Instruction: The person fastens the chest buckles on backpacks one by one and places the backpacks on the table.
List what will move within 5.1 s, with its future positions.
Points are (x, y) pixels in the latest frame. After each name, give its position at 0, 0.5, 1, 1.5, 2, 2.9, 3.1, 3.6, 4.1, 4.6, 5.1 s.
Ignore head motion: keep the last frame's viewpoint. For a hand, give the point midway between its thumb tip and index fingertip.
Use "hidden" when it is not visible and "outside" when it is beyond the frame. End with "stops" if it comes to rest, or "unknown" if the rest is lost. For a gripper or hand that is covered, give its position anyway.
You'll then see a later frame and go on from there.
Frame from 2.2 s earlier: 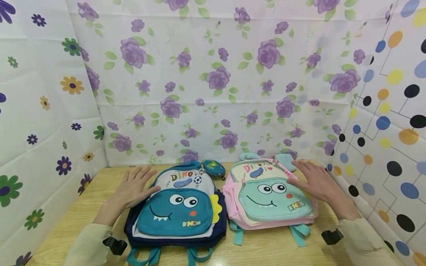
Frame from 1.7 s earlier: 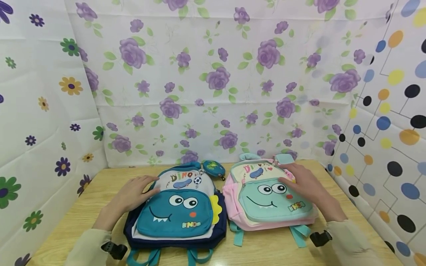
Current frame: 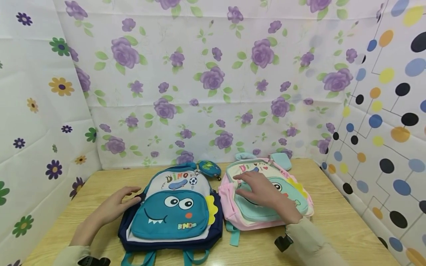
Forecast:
navy and teal dinosaur backpack: (172, 210) (172, 210) (172, 210) (172, 209) (170, 209) (164, 203) (164, 201) (159, 198) (156, 195) (154, 192) (153, 191)
left hand: (140, 190) (138, 192) (138, 195) (138, 196) (141, 193) (136, 175) (136, 171) (135, 163) (135, 152) (140, 147) (145, 143)
right hand: (232, 183) (220, 188) (208, 194) (198, 201) (193, 207) (189, 210) (188, 210) (184, 209) (180, 208) (177, 208) (173, 207)

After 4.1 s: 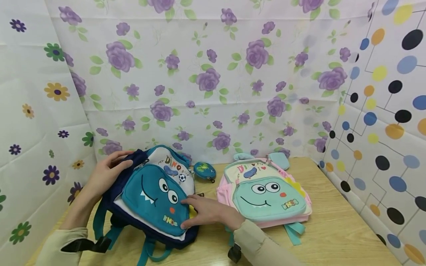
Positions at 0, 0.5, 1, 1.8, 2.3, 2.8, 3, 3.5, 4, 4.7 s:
navy and teal dinosaur backpack: (154, 197) (152, 195) (150, 193) (151, 192) (149, 191) (152, 191) (154, 191) (157, 191) (159, 191) (164, 192)
left hand: (132, 155) (136, 150) (141, 146) (151, 145) (154, 144) (158, 144) (160, 143) (166, 143) (169, 143) (178, 142)
right hand: (179, 210) (175, 210) (171, 210) (167, 208) (162, 208) (169, 203) (177, 195) (185, 184) (188, 173) (188, 163)

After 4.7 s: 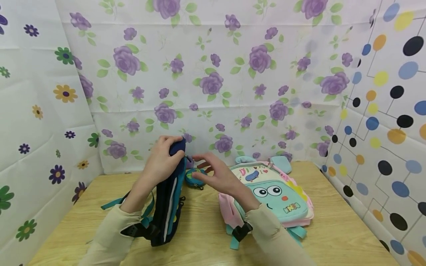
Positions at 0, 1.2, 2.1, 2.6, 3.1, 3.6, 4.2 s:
navy and teal dinosaur backpack: (167, 192) (176, 192) (182, 194) (185, 193) (187, 194) (186, 197) (182, 199)
left hand: (181, 144) (196, 143) (195, 156) (178, 163) (163, 175) (155, 189) (154, 196)
right hand: (191, 165) (197, 163) (208, 164) (212, 165) (218, 167) (220, 167) (218, 177)

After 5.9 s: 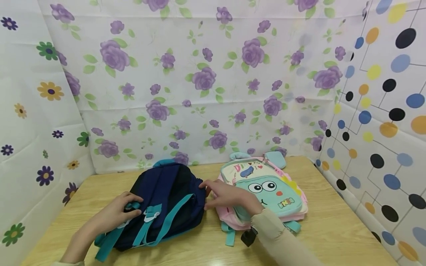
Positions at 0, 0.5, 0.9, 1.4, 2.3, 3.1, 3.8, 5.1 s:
left hand: (144, 205) (143, 206) (143, 207) (147, 205) (146, 201) (128, 199) (126, 197) (134, 203)
right hand: (199, 195) (199, 200) (201, 199) (197, 191) (183, 196) (168, 199) (153, 205) (150, 212)

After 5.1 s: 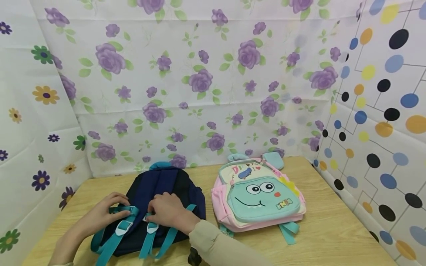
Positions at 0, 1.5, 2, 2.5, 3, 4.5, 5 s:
left hand: (132, 207) (133, 201) (136, 196) (143, 205) (151, 200) (146, 197) (142, 196)
right hand: (147, 215) (164, 200) (166, 194) (168, 192) (170, 193) (171, 189) (171, 188)

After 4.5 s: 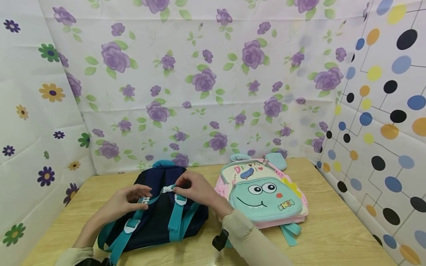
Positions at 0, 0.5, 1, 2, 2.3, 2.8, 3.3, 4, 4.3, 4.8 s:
left hand: (149, 195) (145, 194) (154, 196) (156, 199) (157, 200) (157, 202) (159, 203) (154, 205) (155, 205) (159, 204)
right hand: (173, 187) (173, 187) (171, 191) (167, 199) (168, 200) (167, 203) stops

